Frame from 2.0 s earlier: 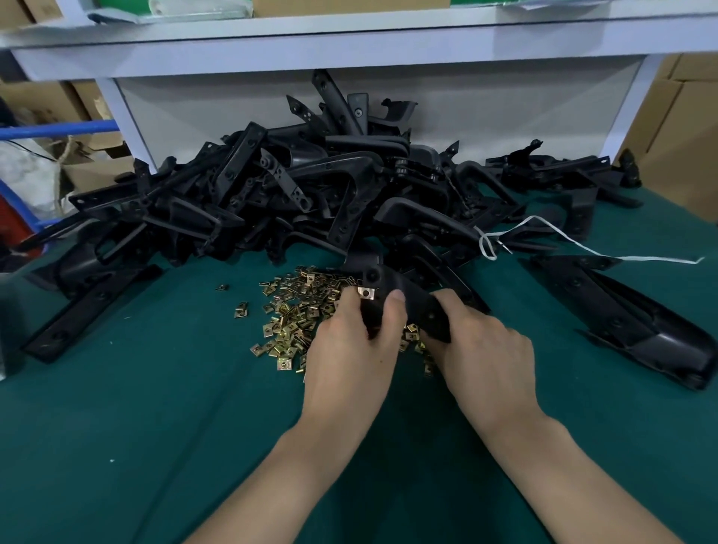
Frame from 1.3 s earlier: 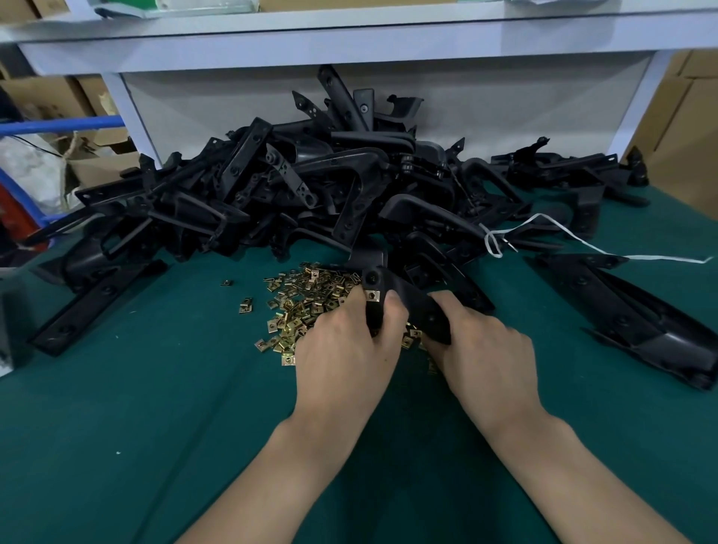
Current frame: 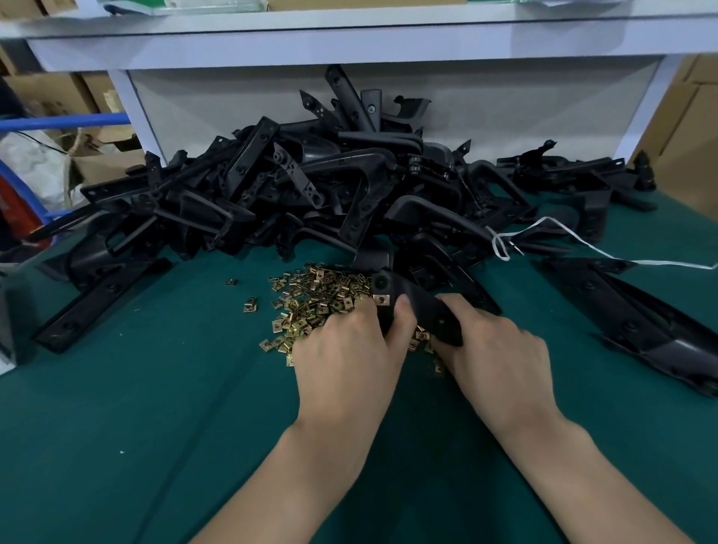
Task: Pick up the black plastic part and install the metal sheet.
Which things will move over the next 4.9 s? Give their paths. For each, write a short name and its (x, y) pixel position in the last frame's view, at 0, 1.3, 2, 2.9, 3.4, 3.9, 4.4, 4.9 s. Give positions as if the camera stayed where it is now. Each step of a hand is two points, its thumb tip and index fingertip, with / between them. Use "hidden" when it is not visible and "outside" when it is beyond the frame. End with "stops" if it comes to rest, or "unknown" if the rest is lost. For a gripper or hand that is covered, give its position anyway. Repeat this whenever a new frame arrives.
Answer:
black plastic bracket with brass clips: (420, 304) (429, 373) (432, 384) (469, 401) (469, 402) (487, 375) (442, 366) (446, 374)
left hand: (402, 307)/(371, 346) (390, 298)/(412, 290) (367, 296)/(404, 298) (403, 323)/(418, 325) (401, 327)/(417, 328) (433, 338)/(444, 298) (376, 326)/(403, 277) (375, 325)/(406, 288)
right hand: (427, 336)/(433, 310) (439, 292)/(416, 291) (432, 292)/(418, 308) (455, 280)/(448, 318) (452, 282)/(447, 317) (474, 274)/(459, 307) (436, 322)/(439, 280) (436, 319)/(439, 294)

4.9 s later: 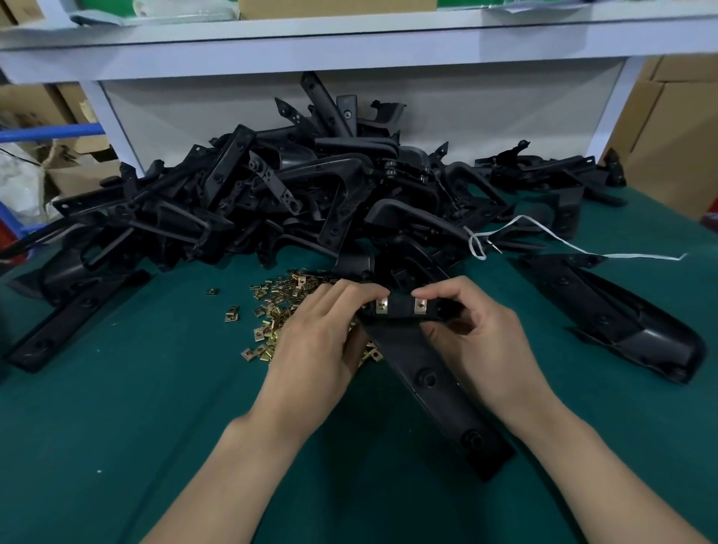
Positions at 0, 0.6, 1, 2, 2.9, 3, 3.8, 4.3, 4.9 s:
black plastic bracket with brass clips: (424, 374) (422, 255) (405, 260) (412, 266) stops
left hand: (355, 329)/(383, 291) (407, 319)/(358, 240) (364, 309)/(372, 280) (384, 318)/(388, 285) (390, 317)/(388, 284) (388, 317)/(388, 283) (365, 320)/(387, 285) (364, 322)/(390, 290) (389, 316)/(391, 278)
right hand: (412, 320)/(414, 295) (426, 294)/(421, 325) (402, 319)/(402, 287) (414, 322)/(405, 291) (413, 324)/(407, 293) (410, 324)/(404, 295) stops

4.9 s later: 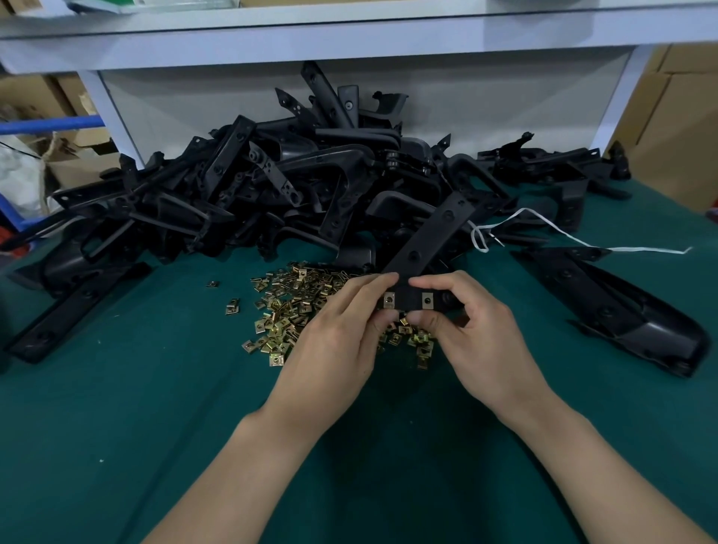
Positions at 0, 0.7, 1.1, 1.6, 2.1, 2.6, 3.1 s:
black plastic bracket with brass clips: (416, 254) (420, 239) (419, 360) (407, 373) (412, 374) (447, 397) outside
left hand: (390, 308)/(393, 270) (388, 290)/(387, 250) (364, 275)/(396, 271) (343, 287)/(377, 296) (351, 295)/(380, 305) (408, 307)/(421, 312) outside
right hand: (409, 312)/(408, 283) (415, 296)/(417, 261) (416, 273)/(409, 277) (412, 314)/(394, 303) (412, 313)/(396, 305) (457, 307)/(451, 308) unknown

